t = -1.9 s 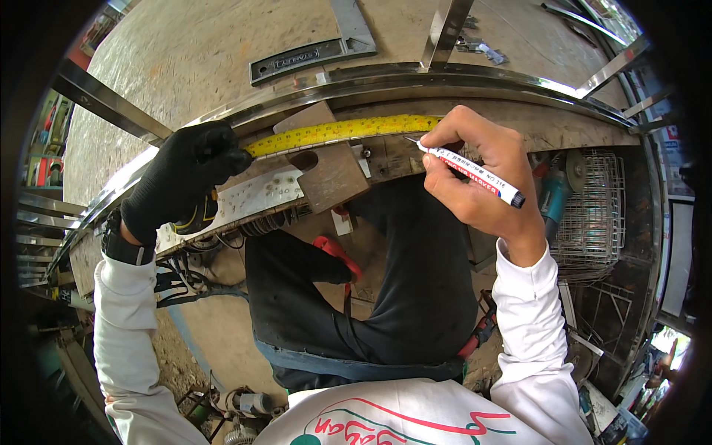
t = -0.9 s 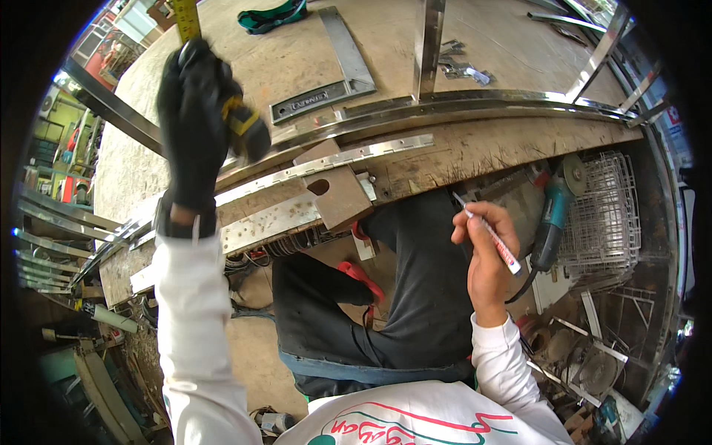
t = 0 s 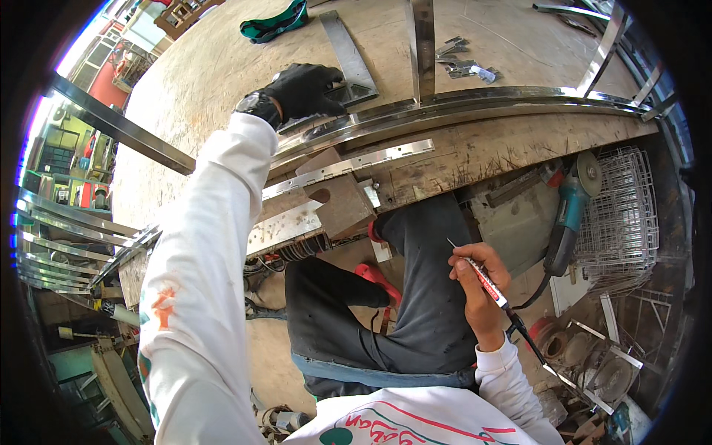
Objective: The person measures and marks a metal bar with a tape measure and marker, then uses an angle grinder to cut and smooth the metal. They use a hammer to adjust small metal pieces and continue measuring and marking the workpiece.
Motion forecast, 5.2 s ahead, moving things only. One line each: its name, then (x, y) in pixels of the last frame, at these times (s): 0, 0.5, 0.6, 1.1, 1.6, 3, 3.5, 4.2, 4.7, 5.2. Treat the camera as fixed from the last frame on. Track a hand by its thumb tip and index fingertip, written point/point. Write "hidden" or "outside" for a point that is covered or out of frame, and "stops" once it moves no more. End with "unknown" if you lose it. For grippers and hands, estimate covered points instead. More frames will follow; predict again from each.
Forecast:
yellow and black tape measure: (288, 111) (302, 101) stops
white marker pen: (483, 278) (497, 233) (498, 206) (469, 167) (487, 177) (450, 201) (456, 200) stops
steel try square: (357, 86) (306, 50) (292, 41) (337, 186) (376, 194) (370, 197) (376, 200) stops
long flat metal bar with holes: (284, 187) (284, 187) (284, 187) (284, 187) (257, 209) (256, 212) (253, 220) stops
left hand: (343, 110)/(339, 83) (306, 36)/(316, 34) (277, 26)/(295, 21) (337, 223)/(323, 166) (369, 233)/(376, 185) (364, 232)/(377, 181) (363, 244)/(368, 193) (362, 244)/(373, 192) (358, 236)/(354, 203) (360, 235)/(347, 204)
right hand: (459, 260)/(456, 252) (475, 204)/(466, 192) (468, 170)/(462, 159) (424, 151)/(429, 145) (438, 160)/(450, 153) (413, 176)/(408, 170) (414, 169)/(405, 170) stops

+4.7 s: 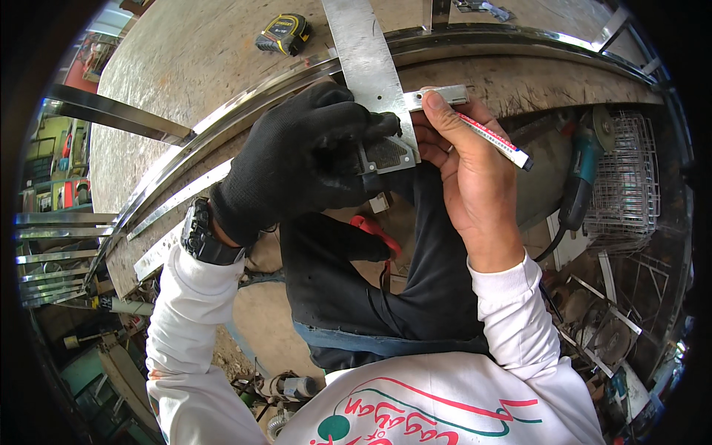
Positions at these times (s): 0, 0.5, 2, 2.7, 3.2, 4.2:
white marker pen: (487, 136) (488, 135) (502, 137) (458, 155) (457, 197) (451, 184)
left hand: (363, 181)/(357, 141) (365, 181)/(348, 142) (373, 186)/(380, 124) (370, 184)/(377, 121) stops
right hand: (435, 91)/(421, 98) (435, 91)/(424, 98) (481, 91)/(450, 91) (434, 149)/(441, 112) (437, 187)/(435, 156) (429, 178)/(434, 147)

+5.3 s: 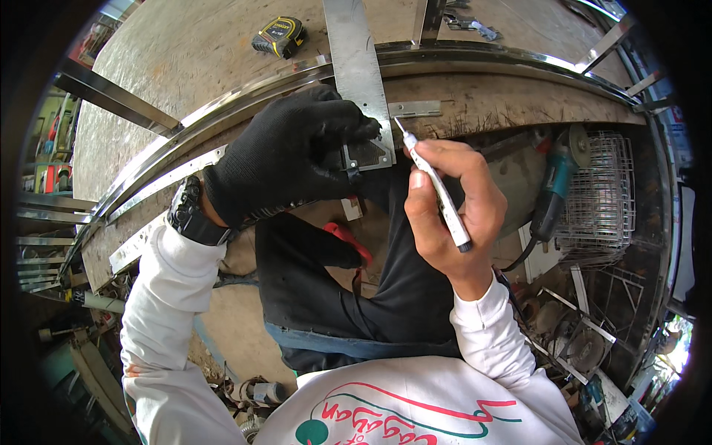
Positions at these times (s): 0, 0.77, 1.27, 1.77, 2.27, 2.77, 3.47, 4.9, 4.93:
white marker pen: (437, 189) (468, 118) (485, 117) (525, 167) (485, 206) (485, 206) (542, 180) (515, 30) (516, 29)
steel try square: (368, 133) (362, 137) (168, 69) (170, 65) (205, 54) (185, 70) stops
long flat metal bar with holes: (218, 155) (216, 159) (271, 138) (264, 143) stops
left hand: (353, 178)/(356, 130) (348, 183)/(357, 134) (174, 87)/(181, 63) (183, 58)/(182, 63) (199, 17)/(195, 21) (303, 16)/(302, 9) (216, 157)/(220, 137) (314, 301)/(316, 295) (313, 301)/(316, 294)
right hand: (414, 175)/(420, 149) (436, 102)/(445, 92) (464, 99)/(468, 94) (515, 150)/(510, 138) (472, 200)/(477, 181) (466, 201)/(477, 178) (526, 169)/(540, 158) (504, 23)/(499, 33) (502, 20)/(497, 29)

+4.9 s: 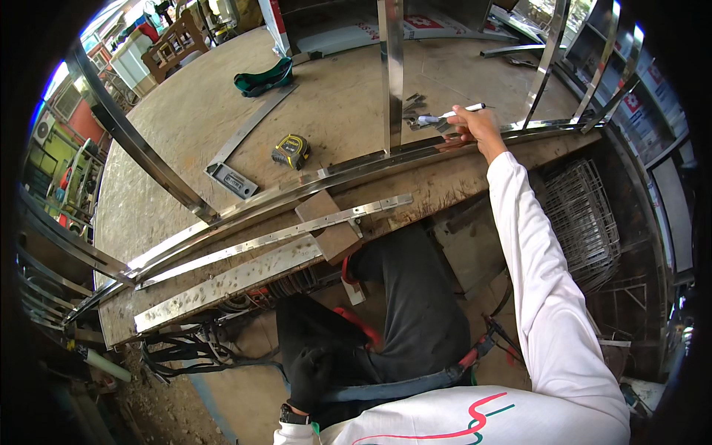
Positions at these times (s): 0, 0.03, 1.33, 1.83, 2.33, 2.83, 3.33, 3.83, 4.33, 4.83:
white marker pen: (463, 110) (463, 109) (401, 115) (412, 140) stops
long flat metal bar with holes: (278, 235) (278, 235) (278, 235) (272, 213) (296, 204) (331, 201) (349, 194) (356, 181) (336, 193) (336, 193)
brown notched wooden block: (329, 227) (329, 227) (329, 227) (329, 227) (366, 215) (439, 175) stops
teal angle grinder: (524, 221) (524, 221) (524, 221) (524, 221) (524, 221) (524, 221) (525, 220) (554, 243) (611, 307) (580, 296)
left hand: (330, 359)/(332, 353) (329, 358)/(332, 352) (291, 287)/(286, 268) (255, 227)/(254, 218) (292, 217)/(285, 207) (330, 211)/(322, 202) (344, 203)/(337, 183) (361, 190)/(354, 167) (580, 386)/(587, 347) (556, 370)/(558, 343)
right hand: (454, 106)/(453, 115) (452, 103)/(451, 112) (407, 113)/(403, 106) (361, 245)/(380, 206) (360, 236)/(388, 209) (424, 193)/(456, 173) (515, 218)/(538, 220) (544, 257)/(551, 245) (642, 302)/(610, 274) (607, 289)/(571, 282)

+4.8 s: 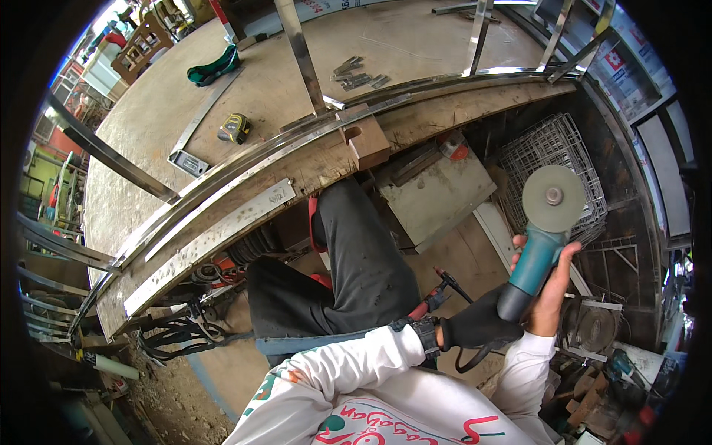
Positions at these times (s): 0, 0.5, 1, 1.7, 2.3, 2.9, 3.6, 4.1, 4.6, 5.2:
long flat metal bar with holes: (267, 160) (277, 150) (300, 149) (295, 151) (298, 150) (298, 149) (292, 153) (286, 160) stops
teal angle grinder: (540, 250) (528, 238) (464, 172) (442, 166) stops
left hand: (517, 335)/(522, 304) (333, 131)/(326, 114) (347, 138)/(344, 144) (341, 141)/(342, 146) (341, 138)/(341, 143) (344, 139)/(345, 142) stops
right hand: (574, 243)/(531, 236) (522, 221)/(531, 208) (450, 175)/(471, 135) (426, 172)/(449, 131) (428, 171)/(450, 130) (427, 169)/(448, 131) stops

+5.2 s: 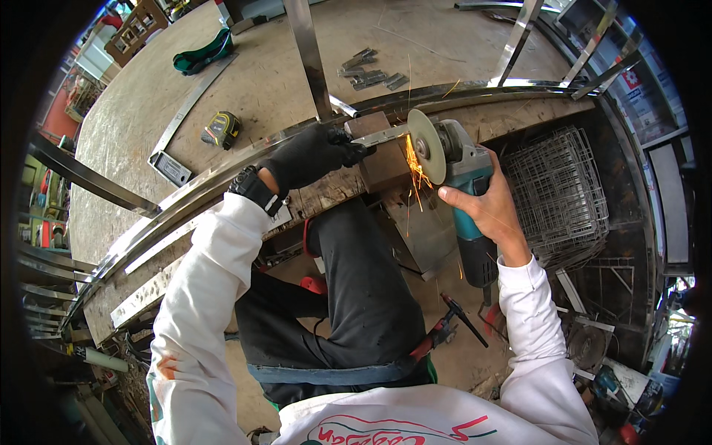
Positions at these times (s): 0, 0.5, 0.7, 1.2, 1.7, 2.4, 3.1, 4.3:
long flat metal bar with holes: (275, 168) (274, 168) (273, 168) (274, 169) (267, 173) (272, 178) (268, 174) (188, 228)
teal angle grinder: (468, 196) (468, 195) (467, 195) (461, 197) (476, 214) (466, 195) (481, 212) (528, 264)
left hand: (352, 154)/(351, 155) (348, 155)/(350, 155) (349, 155)/(348, 156) (354, 153)/(347, 155) (346, 152)/(340, 147) (337, 165)/(346, 169) (343, 153)/(339, 157) (427, 135)/(426, 124)

